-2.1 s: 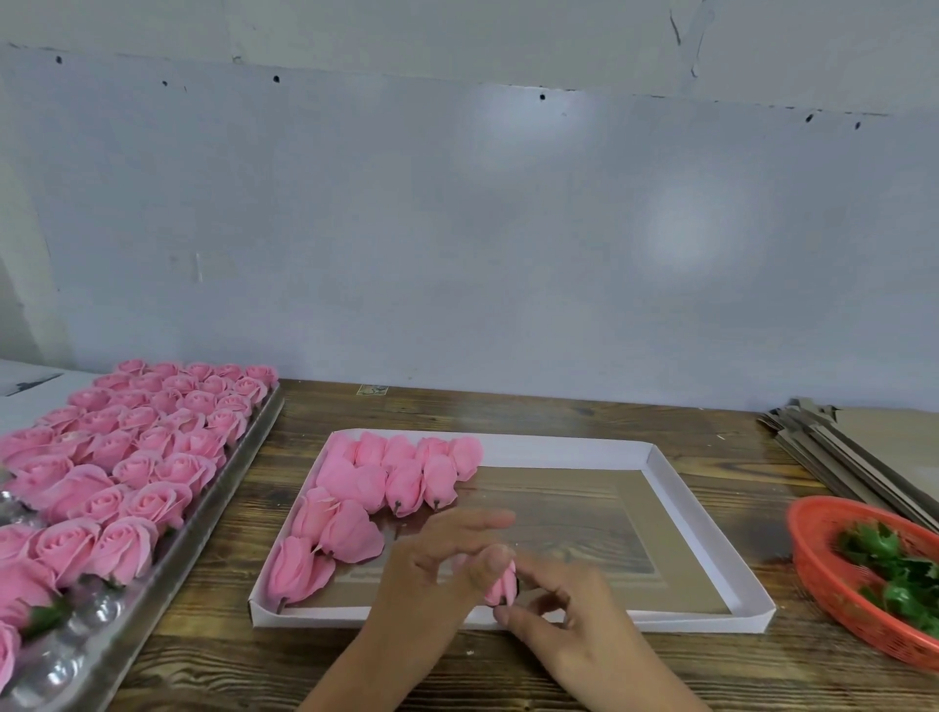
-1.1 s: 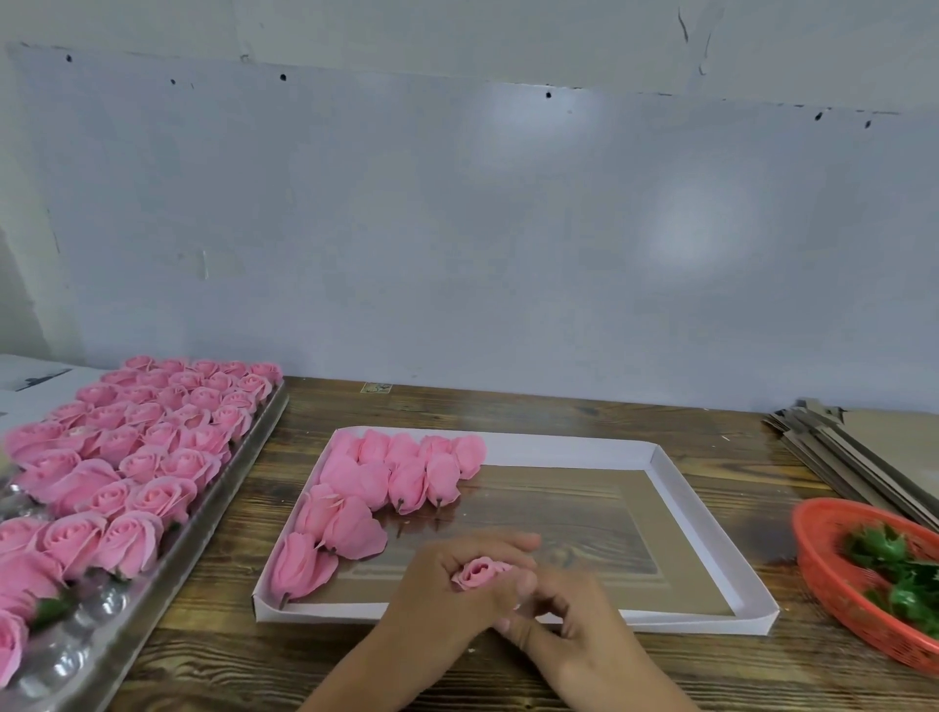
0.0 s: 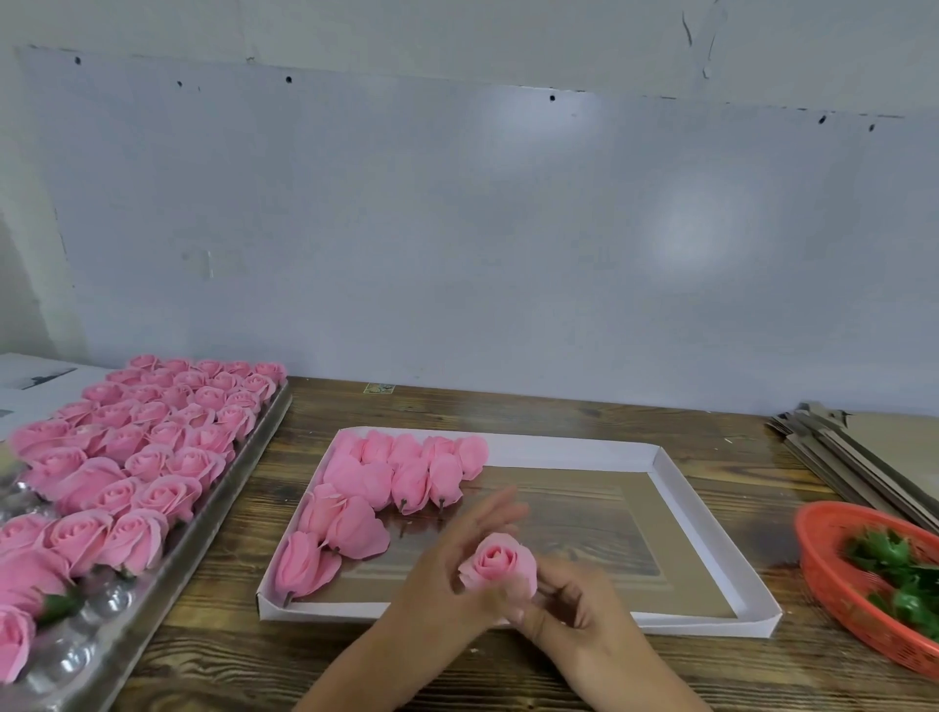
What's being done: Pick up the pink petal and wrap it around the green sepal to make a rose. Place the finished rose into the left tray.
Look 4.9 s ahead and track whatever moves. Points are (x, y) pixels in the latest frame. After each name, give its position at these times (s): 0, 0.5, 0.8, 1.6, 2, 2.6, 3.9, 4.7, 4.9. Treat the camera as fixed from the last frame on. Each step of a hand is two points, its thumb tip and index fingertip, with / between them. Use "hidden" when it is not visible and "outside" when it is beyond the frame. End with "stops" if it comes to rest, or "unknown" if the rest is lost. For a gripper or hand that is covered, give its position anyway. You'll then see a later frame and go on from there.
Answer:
pink rose with green sepal: (499, 567) (517, 547) (509, 548) hidden hidden hidden hidden hidden hidden
left hand: (540, 575)/(529, 494) (558, 603)/(539, 518) (534, 586)/(526, 529) unknown
right hand: (495, 595)/(474, 569) (510, 585)/(489, 542) (501, 573)/(484, 541) unknown

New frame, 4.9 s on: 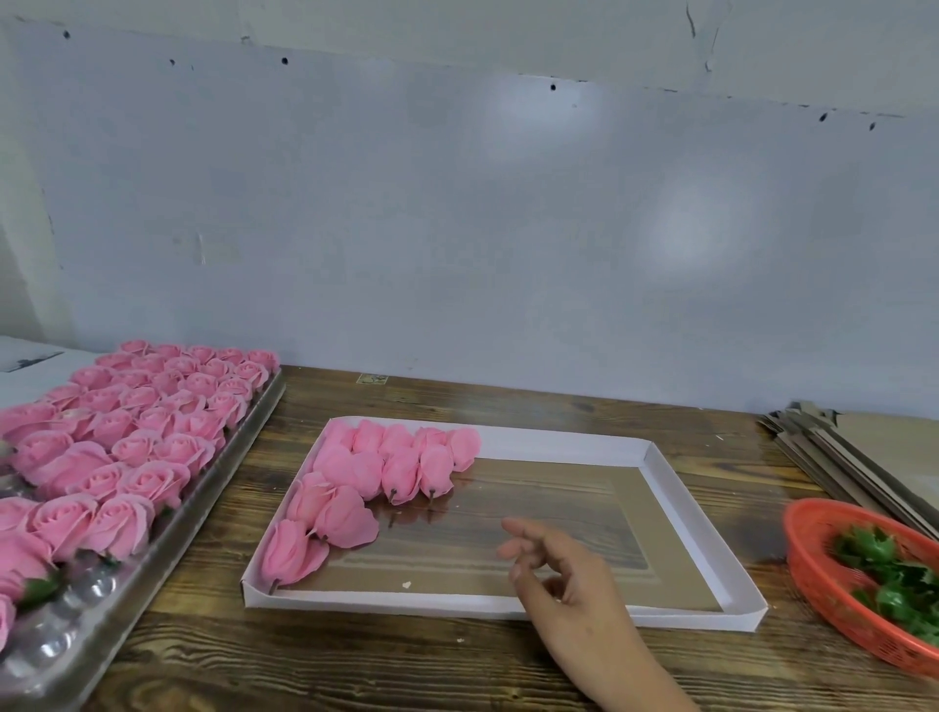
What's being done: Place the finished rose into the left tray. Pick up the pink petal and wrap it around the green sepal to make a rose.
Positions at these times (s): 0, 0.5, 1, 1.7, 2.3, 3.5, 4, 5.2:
pink rose petal head: (436, 470) (436, 470) (436, 470) (440, 465) (446, 466) (485, 495) (485, 524) (505, 505)

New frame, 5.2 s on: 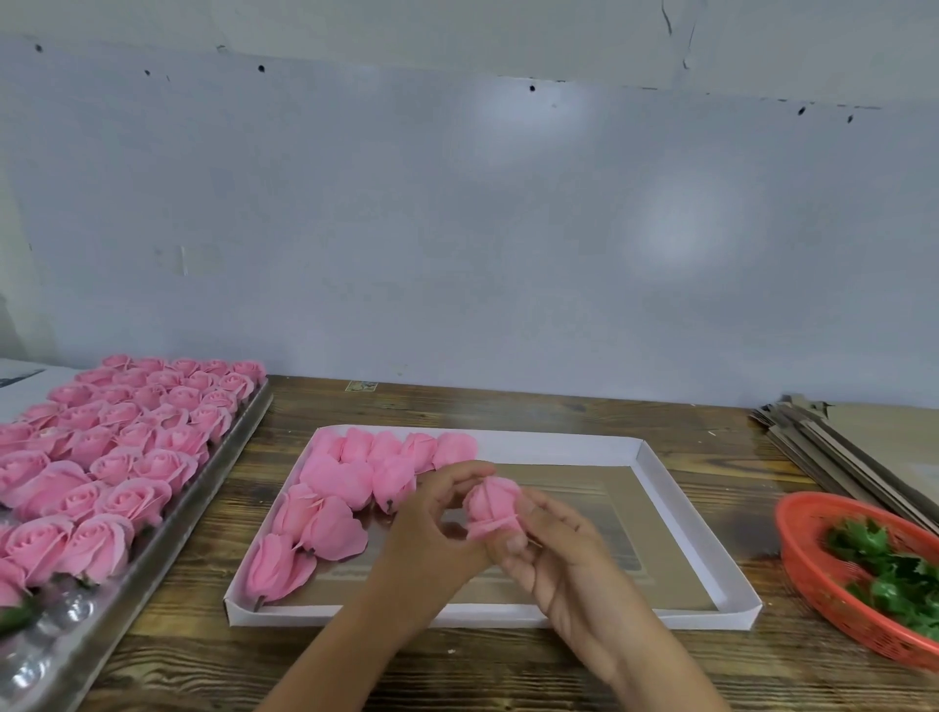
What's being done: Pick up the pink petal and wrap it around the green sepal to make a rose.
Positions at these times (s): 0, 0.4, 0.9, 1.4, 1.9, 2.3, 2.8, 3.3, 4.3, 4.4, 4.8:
pink rose petal head: (494, 511) (469, 523) (478, 537) (500, 530) (495, 517) (489, 514) (499, 512) (497, 518) stops
left hand: (537, 539)/(501, 461) (507, 486)/(518, 496) (525, 535)/(518, 501) (520, 542)/(510, 496) (514, 530)/(507, 487) (504, 522)/(515, 478) (515, 517)/(525, 475) (496, 516)/(506, 483) stops
right hand: (509, 507)/(482, 495) (487, 516)/(451, 502) (484, 520)/(440, 540) (517, 487)/(470, 531) (515, 512)/(499, 498) (504, 522)/(493, 488) (513, 529)/(505, 496) (747, 497)/(737, 484) (850, 603)/(809, 598) (848, 593)/(807, 589) (877, 570)/(842, 567)

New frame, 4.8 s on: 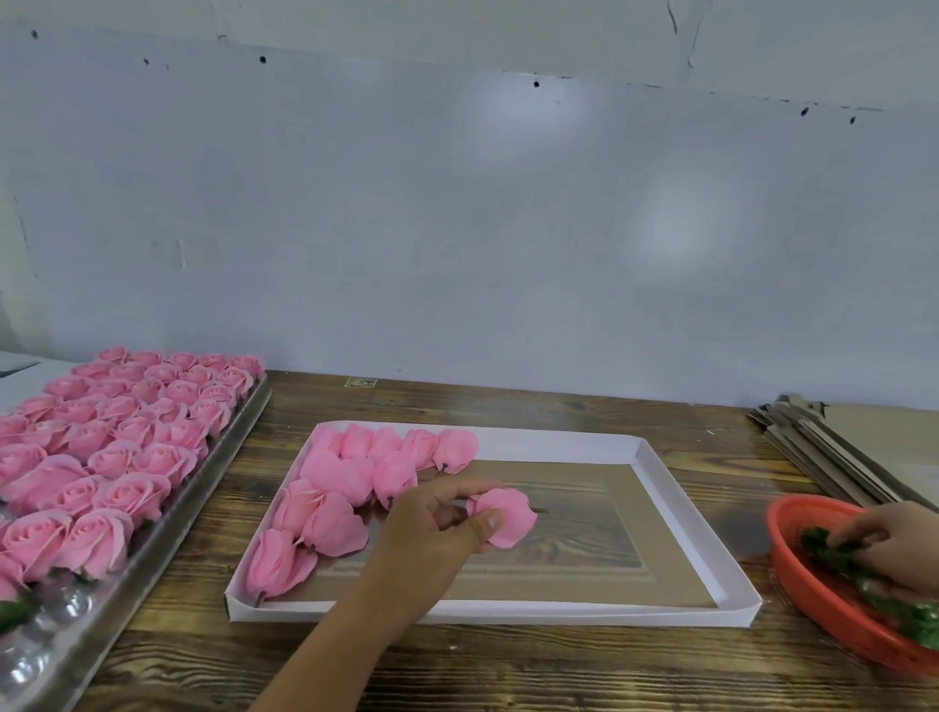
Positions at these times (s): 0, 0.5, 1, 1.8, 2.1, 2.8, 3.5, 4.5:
pink rose petal head: (503, 517) (505, 517) (499, 510) (489, 503) (492, 506) (490, 511) stops
green sepal: (842, 555) (749, 483) (540, 489) (540, 493) (530, 498) (524, 502) (527, 504) (521, 510)
left hand: (504, 510)/(517, 481) (506, 512)/(519, 479) (500, 505)/(511, 470) (488, 499)/(486, 463) (496, 497)/(501, 468) (495, 502)/(509, 476) (498, 510)/(511, 484) (498, 512)/(508, 488)
right hand: (874, 568)/(840, 565) (747, 493)/(737, 493) (549, 498)/(520, 495) (543, 513)/(545, 486) (534, 517)/(536, 489) (530, 524)/(531, 492) (531, 530)/(533, 498) (535, 520)/(525, 500)

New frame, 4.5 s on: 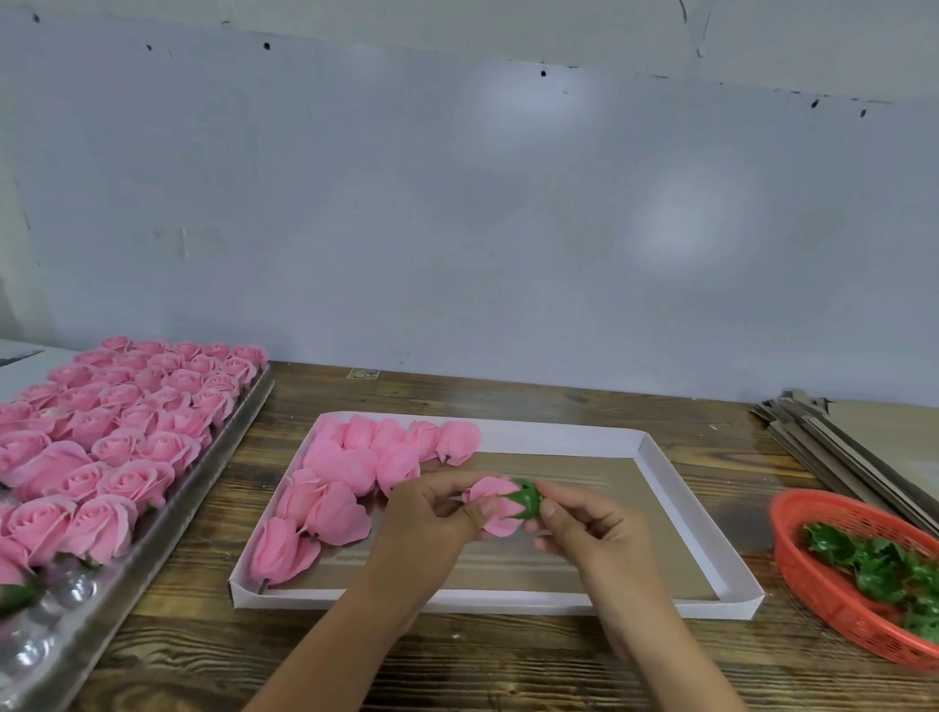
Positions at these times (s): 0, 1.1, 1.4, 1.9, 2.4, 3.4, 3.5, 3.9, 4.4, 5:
pink rose petal head: (494, 505) (509, 502) (509, 504) (512, 474) (491, 472) (501, 515) (494, 531) (501, 517) (477, 526) (492, 527)
left hand: (503, 503)/(513, 479) (506, 499)/(514, 473) (505, 503)/(511, 478) (520, 501)/(488, 433) (520, 503)/(494, 434) (507, 483)/(534, 465) (508, 481)/(536, 479) (561, 568)/(540, 477) (534, 509)/(551, 509) (501, 465)/(524, 472)
right hand: (540, 511)/(530, 491) (543, 506)/(532, 508) (541, 507)/(530, 512) (548, 497)/(529, 500) (517, 515)/(503, 516) (490, 553)/(480, 514) (487, 562)/(469, 523) (501, 562)/(470, 519) (486, 564)/(465, 541) (491, 557)/(471, 532)

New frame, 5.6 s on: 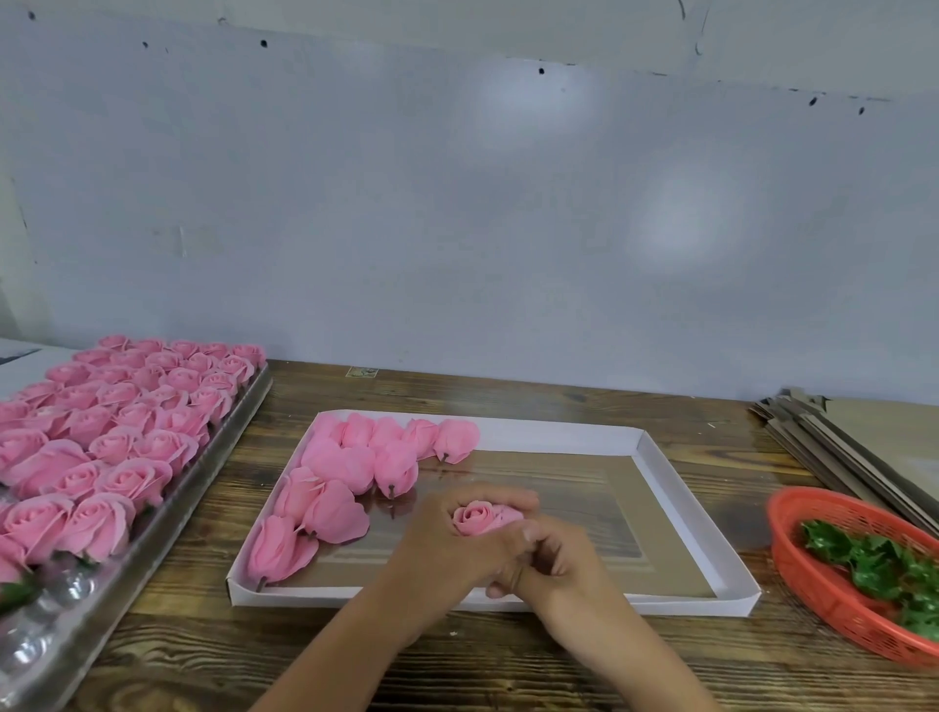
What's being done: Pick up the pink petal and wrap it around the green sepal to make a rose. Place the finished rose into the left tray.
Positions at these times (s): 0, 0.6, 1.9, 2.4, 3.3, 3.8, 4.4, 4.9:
pink rose petal head: (486, 520) (494, 513) (500, 499) (513, 486) (486, 469) (338, 434) hidden hidden
left hand: (538, 529)/(540, 498) (524, 502)/(521, 453) (541, 534)/(534, 526) (537, 510)/(537, 462) (512, 492)/(509, 464) (373, 452)/(364, 421) unknown
right hand: (484, 557)/(466, 545) (493, 544)/(468, 523) (496, 542)/(470, 498) (505, 517)/(485, 483) (505, 531)/(492, 489) (520, 524)/(511, 481) unknown

